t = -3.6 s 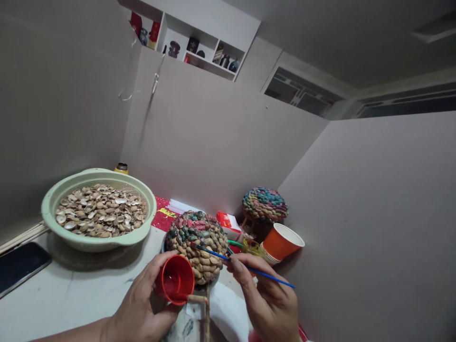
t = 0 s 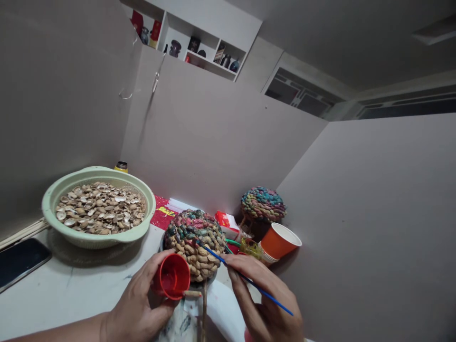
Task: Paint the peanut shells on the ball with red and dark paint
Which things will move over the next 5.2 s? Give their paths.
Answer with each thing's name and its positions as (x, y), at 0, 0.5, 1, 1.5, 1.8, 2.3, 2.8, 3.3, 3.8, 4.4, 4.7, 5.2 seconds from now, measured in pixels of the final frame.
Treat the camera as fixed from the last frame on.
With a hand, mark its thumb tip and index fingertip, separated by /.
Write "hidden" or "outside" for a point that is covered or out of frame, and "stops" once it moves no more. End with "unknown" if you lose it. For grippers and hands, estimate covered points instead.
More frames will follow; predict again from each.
blue paintbrush: (242, 276) (244, 278) (243, 302) (212, 303) (221, 300) (247, 281) (245, 276) (234, 278) (235, 285) (220, 284) (225, 290) (218, 291)
red cup of red paint with stir stick: (173, 276) (174, 276) (175, 285) (178, 292) (175, 285) (174, 277) (173, 277) (173, 276) (173, 276) (161, 265) (159, 261) (158, 259)
left hand: (164, 293)/(173, 256) (166, 291)/(174, 254) (168, 296)/(177, 262) (173, 302)/(182, 269) (170, 296)/(178, 262) (168, 292)/(173, 255) (168, 294)/(173, 256) (168, 292)/(174, 255) (169, 292)/(174, 255) (165, 275)/(156, 243) (165, 267)/(154, 240) (165, 264)/(153, 238)
right hand: (235, 276)/(228, 268) (237, 276)/(229, 268) (239, 304)/(233, 304) (209, 303)/(200, 304) (218, 301)/(211, 303) (241, 280)/(234, 276) (242, 277)/(234, 272) (232, 279)/(223, 275) (232, 282)/(223, 280) (217, 282)/(205, 275) (220, 285)/(208, 276) (213, 289)/(201, 281)

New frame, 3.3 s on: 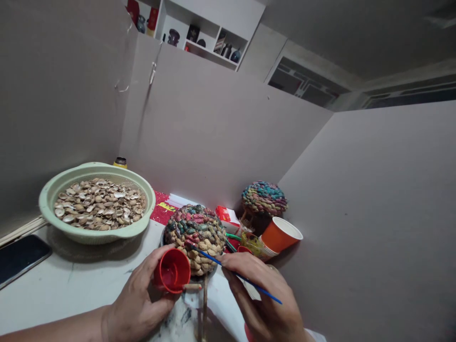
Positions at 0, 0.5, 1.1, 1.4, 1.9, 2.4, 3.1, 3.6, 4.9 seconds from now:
blue paintbrush: (234, 273) (235, 279) (219, 278) (225, 284) (217, 285) (216, 283) (234, 287) (231, 289) (256, 276)
red cup of red paint with stir stick: (172, 271) (173, 271) (160, 260) (158, 256) stops
left hand: (168, 286)/(174, 250) (169, 286)/(174, 250) (165, 270)/(155, 238) (165, 262)/(153, 236) (165, 259)/(152, 233) (165, 258)/(154, 234) (166, 260)/(155, 235) stops
right hand: (231, 273)/(222, 270) (232, 277)/(223, 275) (217, 276)/(204, 270) (220, 279)/(207, 270) (213, 283)/(200, 276) (213, 280)/(201, 273) (226, 282)/(215, 274) (226, 284)/(213, 277) (242, 271)/(238, 263)

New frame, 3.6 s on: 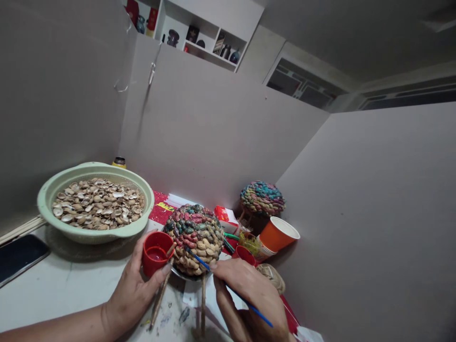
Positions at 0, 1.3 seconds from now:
blue paintbrush: (228, 287) (252, 274)
right hand: (223, 283)/(211, 275) (239, 269)/(235, 262)

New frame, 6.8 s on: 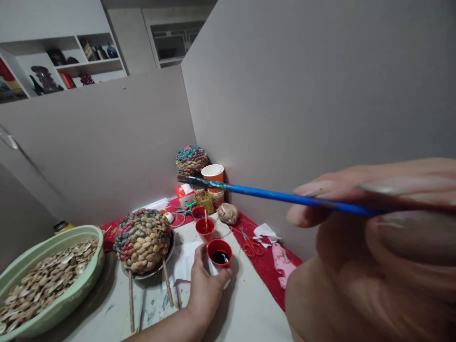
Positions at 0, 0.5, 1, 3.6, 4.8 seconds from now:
blue paintbrush: hidden hidden (183, 289) hidden (156, 252)
red cup of dark paint: (219, 256) (223, 274) (124, 311) (116, 304) (116, 307)
left hand: (228, 269)/(213, 245) (238, 288)/(228, 267) (132, 323)/(124, 292) (121, 319)/(117, 287) (122, 318)/(119, 288)

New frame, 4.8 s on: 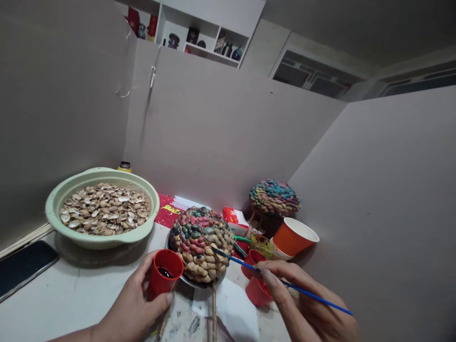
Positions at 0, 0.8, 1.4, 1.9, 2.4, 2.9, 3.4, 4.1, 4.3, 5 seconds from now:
blue paintbrush: (279, 280) (272, 286) (283, 299) (217, 325) (226, 321) (269, 291) (278, 287) (270, 287) (281, 291) (269, 290)
red cup of dark paint: (165, 273) (166, 275) (168, 276) (175, 294) (173, 284) (169, 276) stops
left hand: (174, 291)/(168, 255) (173, 293)/(168, 257) (166, 295)/(169, 257) (171, 306)/(180, 273) (168, 301)/(175, 265) (167, 295)/(167, 257) stops
right hand: (267, 277)/(258, 274) (266, 285)/(254, 275) (271, 297)/(259, 287) (208, 321)/(198, 326) (224, 318)/(211, 322) (260, 289)/(250, 285) (268, 285)/(258, 278) (269, 288)/(258, 282) (274, 290)/(264, 281) (266, 290)/(256, 281)

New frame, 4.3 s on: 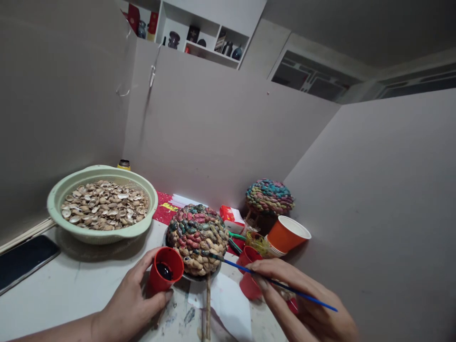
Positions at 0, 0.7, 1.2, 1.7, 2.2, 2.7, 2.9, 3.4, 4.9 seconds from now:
blue paintbrush: (269, 280) (258, 280) (267, 278) (271, 282) (277, 288) (218, 316) (208, 319) (231, 299) (271, 258)
red cup of dark paint: (166, 270) (166, 269) (166, 269) (166, 269) (166, 269) (172, 284) (172, 290) (170, 279) (167, 276)
left hand: (164, 288)/(166, 251) (164, 288)/(166, 253) (164, 287)/(165, 252) (165, 289)/(167, 253) (163, 288)/(166, 252) (166, 299)/(174, 264) (167, 302)/(175, 267) (166, 300)/(171, 260) (164, 297)/(165, 258)
right hand: (263, 280)/(254, 271) (256, 281)/(246, 271) (262, 278)/(253, 268) (264, 278)/(253, 270) (266, 283)/(256, 276) (215, 317)/(201, 321) (203, 316)/(190, 318) (227, 299)/(221, 305) (264, 256)/(260, 258)

